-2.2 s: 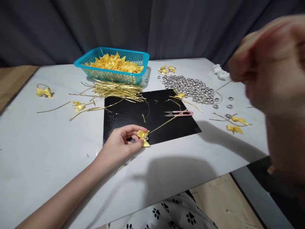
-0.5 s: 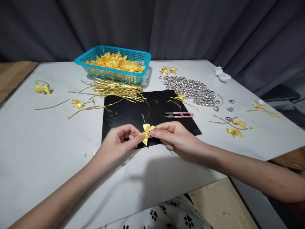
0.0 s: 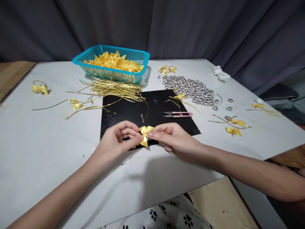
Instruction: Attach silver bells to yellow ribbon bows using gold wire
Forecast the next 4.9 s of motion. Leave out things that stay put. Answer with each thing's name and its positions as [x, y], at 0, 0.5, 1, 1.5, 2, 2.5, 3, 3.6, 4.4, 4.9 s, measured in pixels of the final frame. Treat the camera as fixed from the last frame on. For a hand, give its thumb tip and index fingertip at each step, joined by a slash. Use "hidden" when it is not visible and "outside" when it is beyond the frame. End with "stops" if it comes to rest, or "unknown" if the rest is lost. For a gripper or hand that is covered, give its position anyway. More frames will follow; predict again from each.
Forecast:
yellow ribbon bow with silver bell: [146, 135] [138, 132] [143, 138] [144, 135] [145, 135] [145, 136] [143, 134] [147, 144] [150, 148] [148, 145]
left hand: [146, 137]/[139, 133] [139, 135]/[133, 129] [143, 140]/[137, 131] [146, 139]/[138, 131] [141, 133]/[139, 127] [139, 132]/[137, 126] [138, 131]/[137, 128] [144, 141]/[145, 144] [143, 145]/[142, 150] [140, 143]/[140, 147]
right hand: [146, 134]/[148, 141] [158, 138]/[159, 135] [144, 141]/[146, 145] [145, 138]/[145, 143] [146, 137]/[144, 140] [146, 138]/[144, 142] [149, 131]/[152, 139] [153, 141]/[147, 136] [153, 145]/[154, 145] [152, 139]/[153, 140]

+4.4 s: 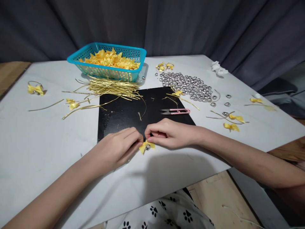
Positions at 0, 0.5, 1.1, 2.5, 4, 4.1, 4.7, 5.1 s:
yellow ribbon bow with silver bell: [147, 146] [145, 142] [146, 136] [139, 133] [133, 125] [134, 122] [135, 130] [107, 110]
long thin gold thread: hidden hidden hidden [166, 132] hidden hidden hidden [134, 123]
left hand: [140, 143]/[139, 148] [137, 141]/[137, 145] [142, 138]/[139, 132] [139, 131]/[136, 126] [134, 126]/[126, 124] [136, 129]/[130, 128] [135, 126]/[132, 127] [101, 106]/[101, 109]
right hand: [150, 142]/[151, 142] [149, 136]/[151, 137] [144, 133]/[150, 137] [159, 108]/[160, 104] [131, 135]/[136, 135] [132, 131]/[138, 133] [137, 136]/[140, 138] [151, 137]/[150, 126]

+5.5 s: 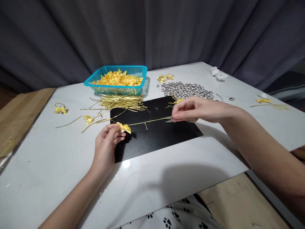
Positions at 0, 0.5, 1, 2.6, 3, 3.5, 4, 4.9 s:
yellow ribbon bow with silver bell: [123, 128] [135, 135] [137, 137] [133, 136] stops
long thin gold thread: [150, 121] [153, 121] [142, 128] [141, 124] [141, 124] [141, 124] hidden hidden
short gold wire piece: hidden hidden hidden hidden hidden [136, 107] [136, 106] [146, 118]
left hand: [122, 124]/[120, 128] [136, 131]/[130, 135] [136, 132]/[131, 136] unknown
right hand: [172, 118]/[174, 123] [168, 107]/[171, 110] [141, 117]/[139, 116] [137, 108]/[137, 109] [138, 108]/[138, 110] [138, 105]/[136, 106] [141, 106]/[137, 105] [140, 121]/[138, 115]

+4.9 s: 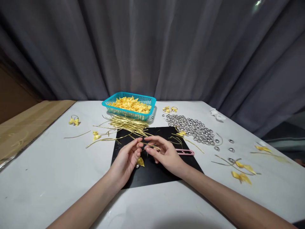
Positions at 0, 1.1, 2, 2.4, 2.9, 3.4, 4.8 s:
short gold wire piece: [151, 146] [145, 147] [148, 148] [149, 151] [149, 146] [150, 148] [149, 152]
left hand: [137, 141]/[141, 139] [137, 144]/[133, 147] [140, 139]/[141, 141] [144, 141]/[143, 150] [148, 143]/[143, 154] [149, 145]/[147, 154] [150, 148]/[149, 156]
right hand: [146, 149]/[144, 141] [154, 145]/[150, 146] [156, 140]/[153, 146] [155, 142]/[153, 149] [152, 145]/[153, 147] [152, 144]/[154, 148] [149, 150]/[153, 153]

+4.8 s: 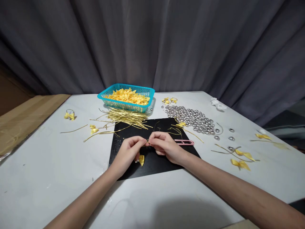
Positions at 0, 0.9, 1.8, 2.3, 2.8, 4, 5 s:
yellow ribbon bow with silver bell: [140, 159] [140, 159] [141, 155] [142, 142] [143, 147] stops
short gold wire piece: [147, 143] [146, 143] [145, 140] [146, 144] hidden hidden [146, 160]
left hand: [148, 139]/[147, 148] [148, 142]/[145, 149] [142, 152]/[139, 152] [142, 137]/[141, 138] [146, 143]/[144, 143] stops
right hand: [148, 141]/[151, 144] [145, 141]/[147, 142] [148, 138]/[151, 141] [147, 145]/[148, 147] stops

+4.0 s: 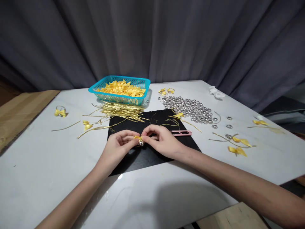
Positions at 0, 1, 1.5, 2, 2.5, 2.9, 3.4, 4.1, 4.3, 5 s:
left hand: [144, 138]/[140, 137] [143, 137]/[142, 138] [143, 138]/[141, 137] [144, 141]/[139, 137] [143, 138]/[138, 134] [144, 139]/[140, 145] [142, 138]/[138, 145] [142, 141]/[141, 147] stops
right hand: [142, 137]/[143, 138] [140, 138]/[142, 140] [142, 140]/[144, 142] [141, 141]/[143, 143] [140, 139]/[143, 143] [141, 138]/[143, 141] [145, 139]/[142, 139] [145, 142]/[145, 141] [144, 144]/[145, 142] [144, 144]/[145, 144]

